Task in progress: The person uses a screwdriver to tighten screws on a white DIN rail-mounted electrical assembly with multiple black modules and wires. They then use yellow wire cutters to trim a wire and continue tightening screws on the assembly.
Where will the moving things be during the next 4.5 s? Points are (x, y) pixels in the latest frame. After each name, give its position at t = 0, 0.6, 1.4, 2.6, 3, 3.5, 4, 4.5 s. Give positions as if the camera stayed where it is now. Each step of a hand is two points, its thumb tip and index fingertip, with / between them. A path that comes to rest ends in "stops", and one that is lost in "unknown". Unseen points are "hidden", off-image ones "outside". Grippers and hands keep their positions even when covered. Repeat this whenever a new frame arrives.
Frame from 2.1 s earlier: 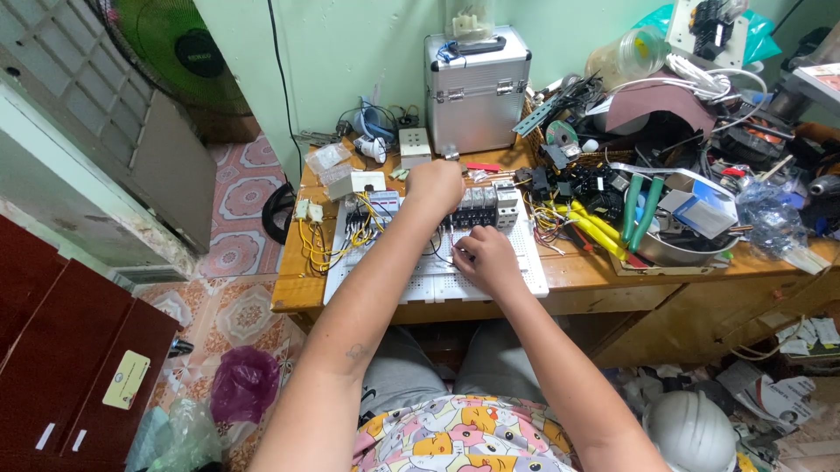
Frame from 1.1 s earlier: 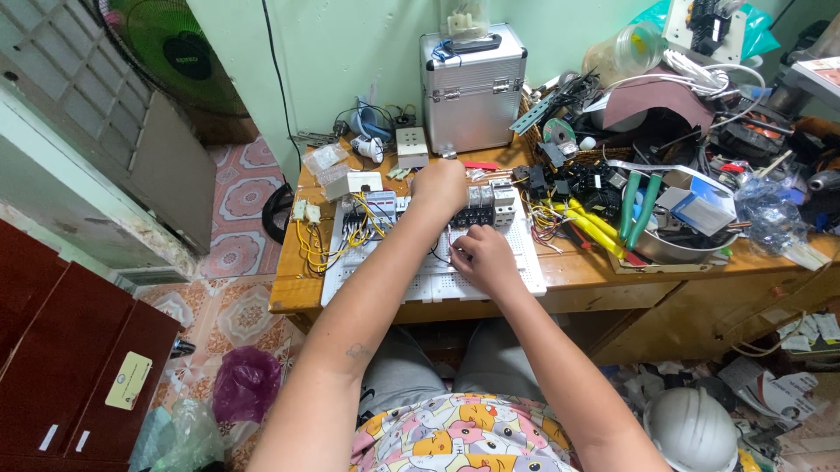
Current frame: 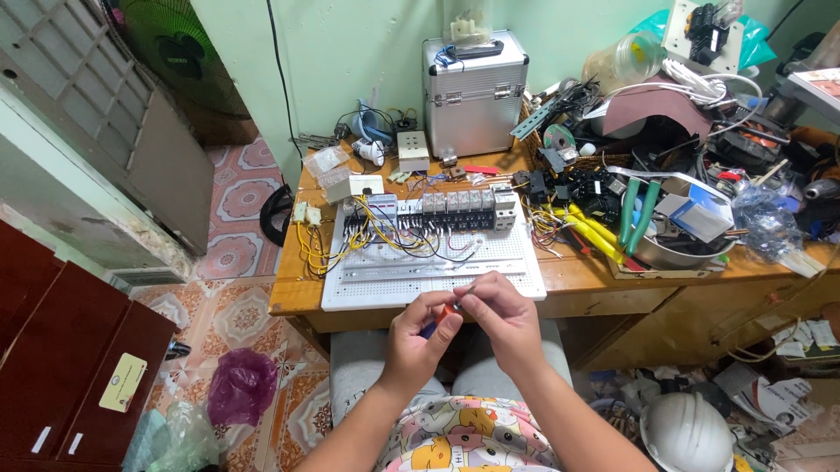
orange and blue screwdriver: (440, 316) (462, 332) (450, 357) (451, 363) (443, 368) (456, 333) (459, 321) (426, 203)
left hand: (456, 319)/(457, 302) (466, 341)/(472, 338) (464, 359)/(455, 361) (457, 336)/(464, 336) (445, 342)/(456, 337) (448, 348)/(457, 341) (466, 330)/(459, 310) (426, 197)/(419, 179)
right hand: (466, 301)/(462, 298) (472, 328)/(468, 327) (466, 345)/(459, 348) (464, 321)/(458, 326) (456, 324)/(453, 329) (478, 309)/(468, 310) (490, 307)/(478, 305) (450, 250)/(456, 240)

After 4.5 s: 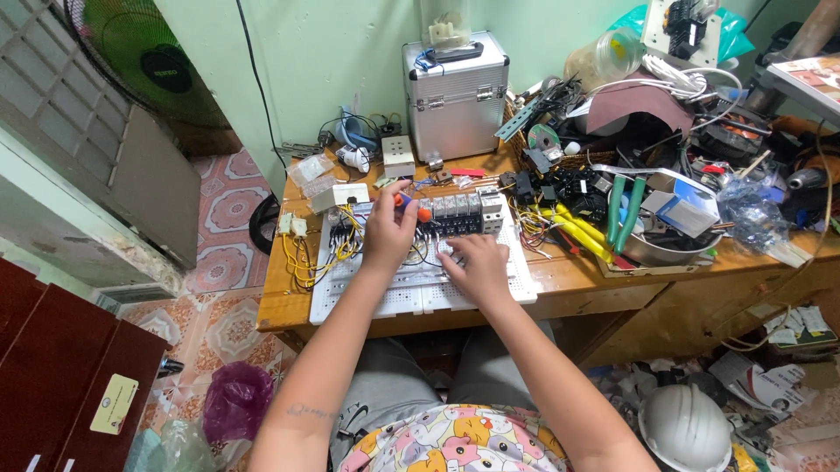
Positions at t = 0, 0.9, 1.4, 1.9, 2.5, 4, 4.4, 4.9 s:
orange and blue screwdriver: (413, 208) (437, 205) (444, 197) (435, 205) (439, 200) hidden (433, 216) hidden
left hand: (413, 203)/(405, 185) (446, 196)/(444, 184) (454, 195)/(448, 187) (443, 196)/(436, 192) (444, 210)/(456, 207) (437, 195)/(434, 180) (441, 192)/(431, 192) (452, 201)/(455, 192)

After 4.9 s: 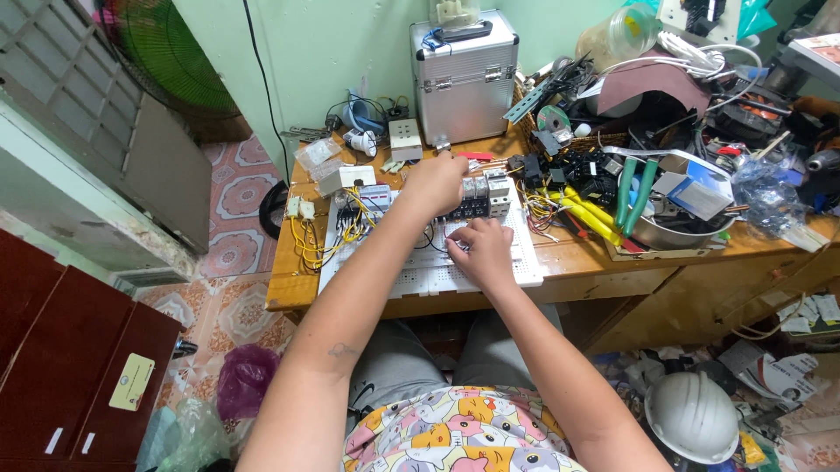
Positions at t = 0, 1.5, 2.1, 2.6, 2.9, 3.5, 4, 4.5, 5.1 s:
left hand: (459, 182)/(462, 173) (446, 175)/(441, 168) (453, 186)/(446, 178) (453, 185)/(446, 165) (446, 179)/(442, 169) (450, 177)/(442, 166) (468, 184)/(476, 161) (459, 186)/(462, 161) (454, 185)/(458, 165)

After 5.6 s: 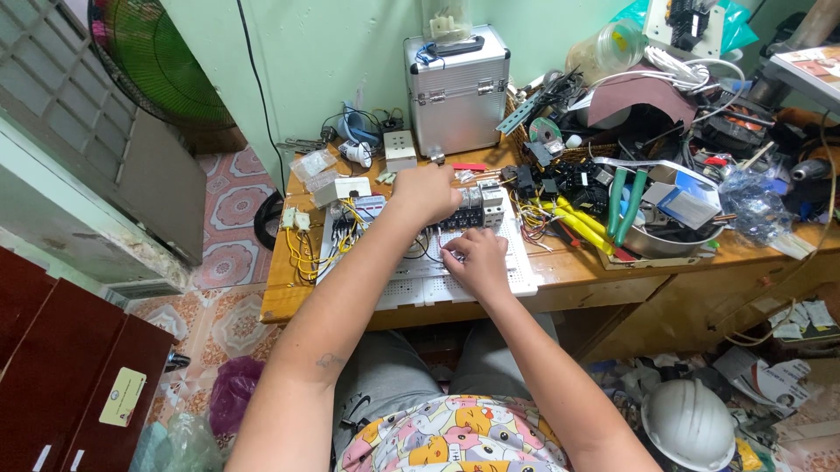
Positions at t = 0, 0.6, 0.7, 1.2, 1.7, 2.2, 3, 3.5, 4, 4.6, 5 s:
orange and blue screwdriver: hidden hidden hidden hidden hidden hidden hidden (429, 200) (378, 223) (403, 208) (363, 246)
left hand: (452, 189)/(447, 181) (447, 183)/(440, 179) (448, 189)/(448, 175) (447, 182)/(448, 161) (450, 186)/(447, 168) (452, 189)/(445, 176) (452, 188)/(449, 176) (438, 180)/(427, 177) (358, 212)/(362, 217) (401, 204)/(387, 185) (356, 246)/(339, 231)

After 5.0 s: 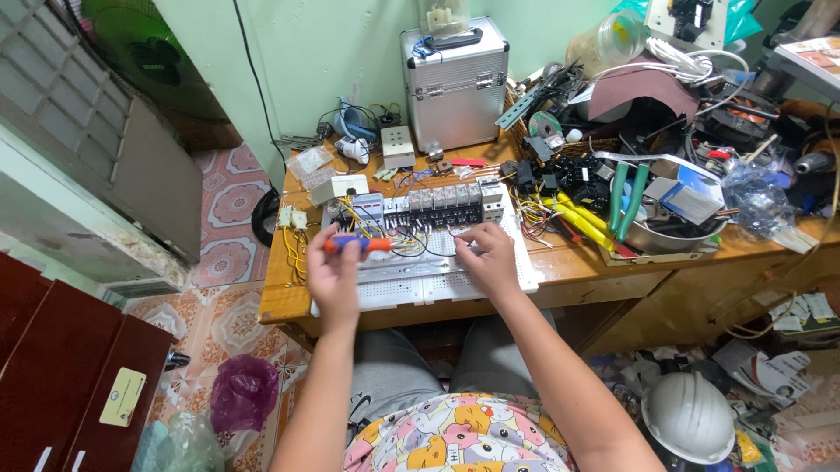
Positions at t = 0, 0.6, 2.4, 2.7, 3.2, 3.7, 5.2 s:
orange and blue screwdriver: (360, 244) (276, 279) (288, 274) (331, 229) (407, 195) (413, 192) (432, 191)
thin black wire with white tip: (441, 256) (441, 253) (441, 253) (441, 253) (413, 254) stops
left hand: (352, 244)/(335, 229) (255, 282)/(247, 270) (273, 273)/(260, 264) (322, 229)/(310, 214) (409, 190)/(406, 170) (416, 189)/(417, 170) (433, 184)/(426, 177)
right hand: (456, 239)/(455, 240) (513, 223)/(513, 219) unknown

